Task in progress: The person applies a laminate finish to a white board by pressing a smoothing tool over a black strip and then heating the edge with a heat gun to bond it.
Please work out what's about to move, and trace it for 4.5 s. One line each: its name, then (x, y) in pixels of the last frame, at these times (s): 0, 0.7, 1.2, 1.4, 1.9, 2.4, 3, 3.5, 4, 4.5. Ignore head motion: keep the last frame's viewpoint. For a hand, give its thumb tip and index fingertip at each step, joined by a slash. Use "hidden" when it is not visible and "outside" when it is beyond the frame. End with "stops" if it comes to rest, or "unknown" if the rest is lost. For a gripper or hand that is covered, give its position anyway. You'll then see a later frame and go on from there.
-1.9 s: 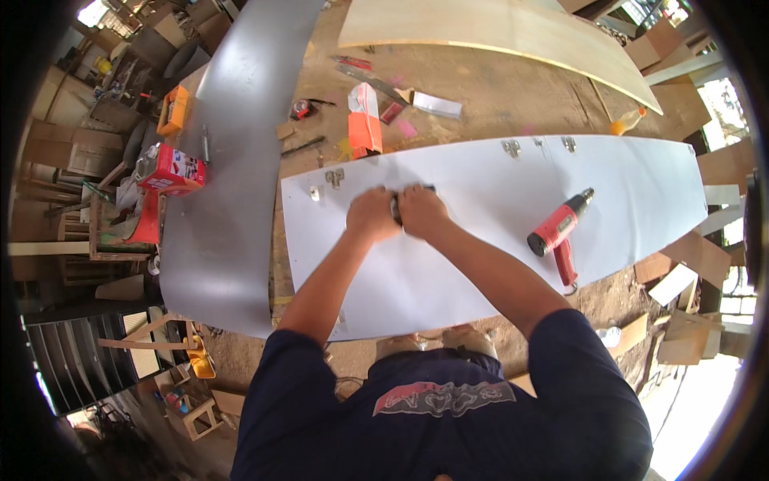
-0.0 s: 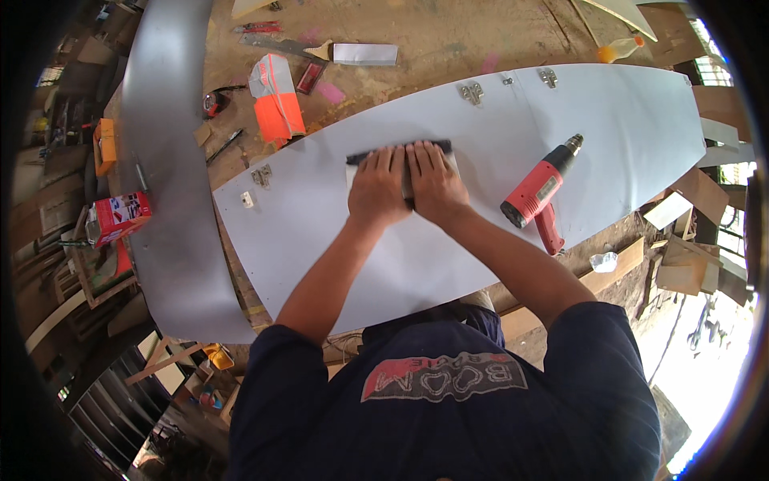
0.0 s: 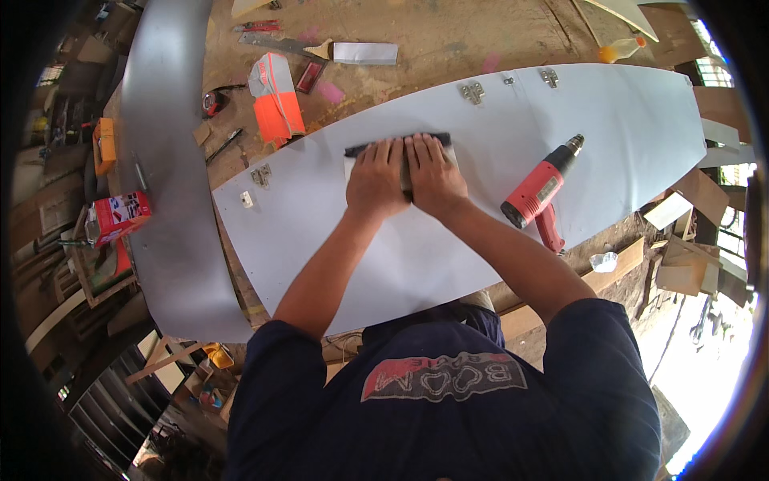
wooden smoothing block with black padded edge: (404, 161) (422, 262) (430, 190) (437, 134) (469, 212) (424, 218) (312, 234) (286, 238) (422, 205) (481, 183)
left hand: (401, 177)/(403, 140) (417, 274)/(424, 239) (427, 201)/(438, 171) (436, 149)/(440, 121) (474, 236)/(456, 205) (442, 233)/(406, 215) (330, 247)/(296, 235) (300, 255)/(281, 241) (430, 222)/(416, 205) (489, 204)/(471, 184)
right hand: (414, 171)/(410, 140) (433, 269)/(435, 240) (439, 204)/(443, 172) (448, 150)/(448, 119) (486, 207)/(467, 195) (431, 204)/(405, 201) (315, 219)/(296, 222) (291, 223)/(284, 227) (438, 182)/(432, 186) (494, 174)/(472, 172)

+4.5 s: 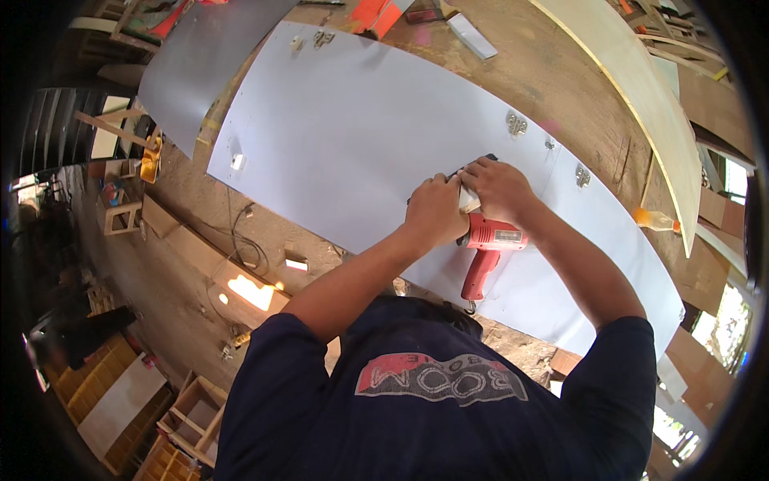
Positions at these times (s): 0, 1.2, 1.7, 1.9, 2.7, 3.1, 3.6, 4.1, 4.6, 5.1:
wooden smoothing block with black padded edge: (464, 191) (352, 78) (475, 140) (477, 139) (371, 224) (378, 173) (406, 84) (327, 146) (336, 85) (305, 97)
left hand: (456, 210)/(456, 185) (351, 138)/(345, 91) (409, 152)/(392, 110) (409, 186)/(397, 143) (293, 200)/(287, 205) (307, 216)/(311, 214) (313, 217)/(320, 214) (310, 220)/(321, 218) (303, 211)/(309, 208) (270, 195)/(275, 193)
right hand: (479, 196)/(465, 179) (388, 82)/(375, 69) (506, 166)/(500, 139) (507, 163)/(502, 138) (401, 241)/(383, 210) (406, 199)/(387, 155) (420, 110)/(416, 82) (348, 174)/(334, 131) (356, 110)/(348, 79) (325, 119)/(318, 87)

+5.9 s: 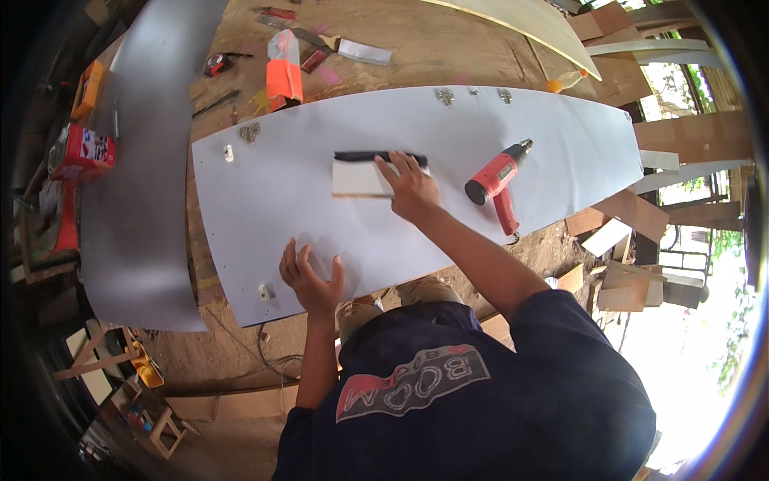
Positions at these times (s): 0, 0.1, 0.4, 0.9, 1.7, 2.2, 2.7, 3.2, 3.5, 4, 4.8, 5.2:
wooden smoothing block with black padded edge: (373, 174) (367, 156) (359, 140) (393, 188) (400, 253) (353, 130) (403, 285) (499, 277) (521, 267) (514, 263) (510, 272) (499, 269)
left hand: (332, 260)/(309, 247) (334, 260)/(310, 246) (335, 257)/(309, 243) (341, 257)/(311, 242) (347, 254)/(309, 228) (344, 252)/(305, 225) (339, 253)/(306, 228) (431, 270)/(407, 242) (419, 268)/(393, 248) (368, 335)/(355, 336) (357, 207)/(343, 189) (357, 195)/(331, 172)
right hand: (399, 188)/(379, 158) (393, 169)/(374, 141) (390, 160)/(372, 130) (424, 204)/(404, 172) (426, 262)/(404, 234) (381, 147)/(368, 123) (436, 292)/(416, 279) (522, 281)/(507, 272) (539, 275)/(528, 266) (532, 271)/(520, 263) (529, 283)/(518, 270) (523, 281)/(509, 266)

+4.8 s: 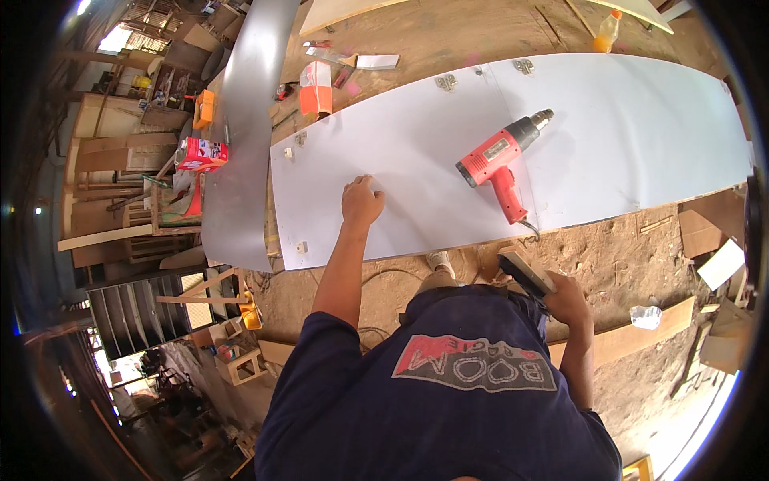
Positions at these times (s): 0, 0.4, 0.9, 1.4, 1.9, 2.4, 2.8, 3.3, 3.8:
wooden smoothing block with black padded edge: (526, 273) (493, 264) (503, 260) (506, 266) (503, 268) (510, 283) (522, 263) (599, 208) (420, 218)
left hand: (375, 192)/(368, 178) (377, 182)/(356, 164) (374, 183)/(353, 165) (374, 192)/(365, 185) (413, 254)/(406, 206) (411, 252)/(408, 221) (421, 249)/(414, 220) (433, 248)/(430, 227) (422, 238)/(427, 222)
right hand: (547, 292)/(539, 273) (526, 285)/(513, 263) (522, 280)/(517, 261) (524, 286)/(517, 266) (517, 285)/(515, 270) (529, 298)/(523, 278) (536, 291)/(540, 265) (594, 237)/(609, 220) (441, 245)/(452, 220)

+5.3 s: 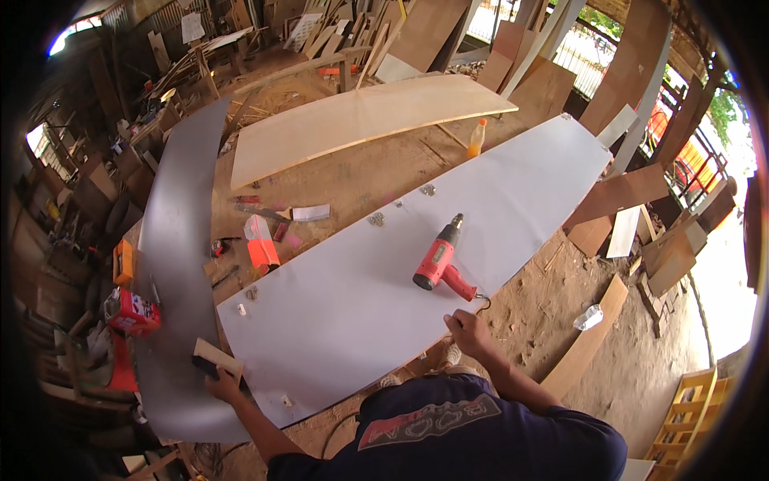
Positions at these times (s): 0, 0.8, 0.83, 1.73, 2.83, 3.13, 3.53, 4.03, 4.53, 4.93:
red heat gun: (437, 260) (436, 259) (438, 260) (400, 369) (409, 339) (402, 358) (415, 360) (362, 376) (443, 351) (358, 388)
left hand: (217, 366)/(209, 375) (339, 393)/(317, 385) (340, 394)/(318, 386) (313, 358)/(290, 335) (335, 406)/(307, 369) (333, 406)/(308, 368) (332, 406)/(302, 368) (327, 407)/(291, 369) (314, 408)/(278, 370) (318, 411)/(287, 369)
right hand: (444, 320)/(452, 327) (452, 288)/(452, 266) (453, 288)/(454, 265) (412, 394)/(415, 375) (415, 361)/(421, 354) (405, 381)/(411, 373) (416, 386)/(422, 375) (376, 398)/(378, 384) (433, 371)/(438, 372) (372, 410)/(374, 393)

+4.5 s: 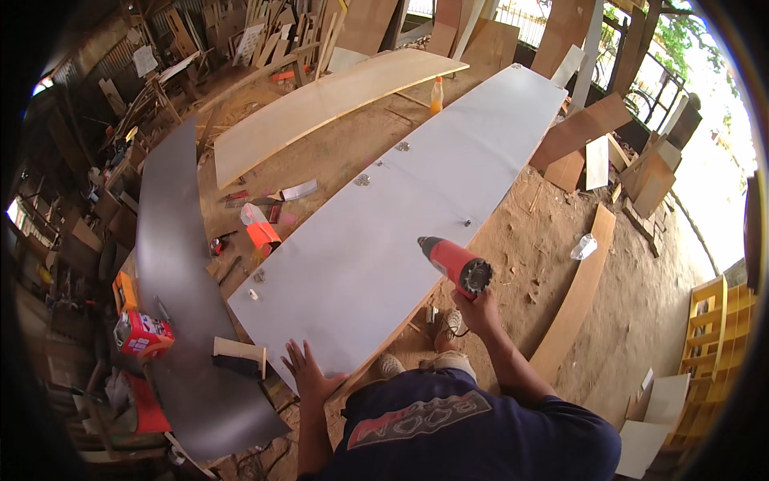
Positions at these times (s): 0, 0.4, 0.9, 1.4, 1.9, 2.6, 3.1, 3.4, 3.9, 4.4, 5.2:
red heat gun: (457, 265) (386, 325) (443, 270) (385, 335) (457, 277) (446, 292) (415, 343) (468, 295) (434, 325) (435, 310) (412, 310)
right hand: (452, 294)/(457, 296) (405, 351)/(402, 334) (447, 298)/(451, 291) (409, 361)/(404, 342) (462, 305)/(462, 297) (451, 318)/(452, 309) (436, 365)/(431, 342) (474, 323)/(473, 311) (450, 352)/(449, 335) (447, 339)/(447, 320) (429, 336)/(428, 324)

